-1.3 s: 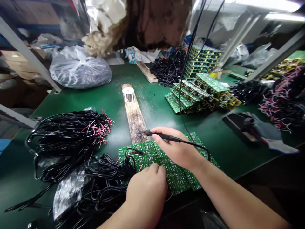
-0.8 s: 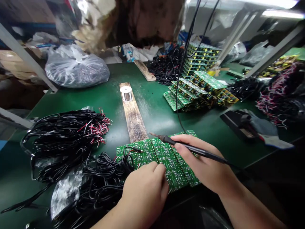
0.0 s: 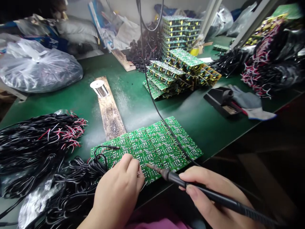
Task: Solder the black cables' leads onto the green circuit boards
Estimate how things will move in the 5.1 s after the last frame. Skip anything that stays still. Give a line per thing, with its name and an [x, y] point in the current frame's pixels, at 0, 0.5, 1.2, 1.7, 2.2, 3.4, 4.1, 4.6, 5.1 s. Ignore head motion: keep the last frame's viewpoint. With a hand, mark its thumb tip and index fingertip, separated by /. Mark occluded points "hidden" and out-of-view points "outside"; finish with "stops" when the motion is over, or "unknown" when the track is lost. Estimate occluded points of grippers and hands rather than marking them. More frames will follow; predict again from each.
black soldering iron: [200, 189] [195, 190] [194, 192] [199, 190] [201, 192] [124, 129] [168, 152] [178, 172] [172, 170]
left hand: [132, 172]/[136, 175] [132, 172]/[135, 176] [133, 172]/[135, 177] [132, 172]/[135, 176] [133, 176]/[136, 178] [128, 156]/[128, 163] [128, 150]/[127, 157] [131, 153]/[130, 158] [129, 153]/[128, 158]
right hand: [192, 184]/[183, 178] [185, 185]/[177, 179] [184, 188]/[176, 182] [191, 187]/[182, 178] [194, 189]/[186, 179] [116, 131]/[113, 129] [159, 152]/[154, 146] [171, 167]/[165, 163] [166, 169]/[160, 163]

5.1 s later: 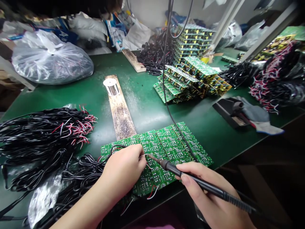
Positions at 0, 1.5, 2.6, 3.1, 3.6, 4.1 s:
black soldering iron: [193, 178] [140, 133] [158, 135] [205, 174] [198, 172] [205, 171]
right hand: [186, 176]/[179, 169] [131, 134]/[128, 130] [149, 135]/[145, 130] [194, 171]/[188, 164] [188, 171]/[182, 164] [196, 169]/[190, 162]

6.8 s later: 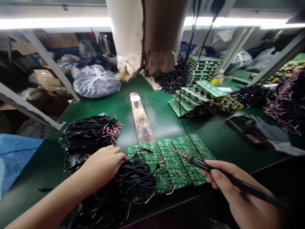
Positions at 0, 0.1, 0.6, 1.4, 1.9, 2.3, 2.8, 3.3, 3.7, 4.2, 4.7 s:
black soldering iron: hidden [218, 172] [206, 168] [201, 173] [195, 159] [186, 154] [198, 157] [200, 162] [197, 162] [201, 156] [171, 137]
coiled black cable: hidden hidden hidden [110, 177] [123, 159] [127, 157] [126, 157] [126, 157] [126, 158] [126, 158] [123, 158]
left hand: [124, 160]/[126, 161] [120, 159]/[120, 161] [139, 147]/[138, 154] [101, 180]/[109, 178] [161, 158]/[163, 162] [164, 156]/[165, 158] [158, 144]/[158, 147] [158, 147]/[155, 151] stops

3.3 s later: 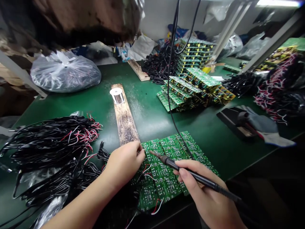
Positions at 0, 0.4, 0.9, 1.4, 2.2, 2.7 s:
black soldering iron: [190, 172] [186, 173] [191, 166] [154, 142] [150, 141] [185, 157]
right hand: [182, 172]/[176, 165] [179, 170]/[173, 164] [183, 163]/[178, 158] [146, 141]/[142, 137] [141, 141]/[137, 137] [180, 156]/[175, 150]

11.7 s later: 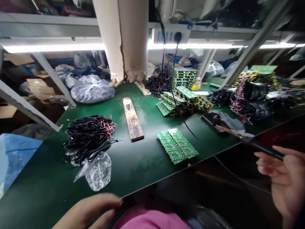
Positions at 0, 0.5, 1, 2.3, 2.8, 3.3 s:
green circuit board panel: [177, 146] [176, 146] [147, 156] [145, 153] stops
coiled black cable: hidden hidden hidden hidden [88, 147] [94, 167]

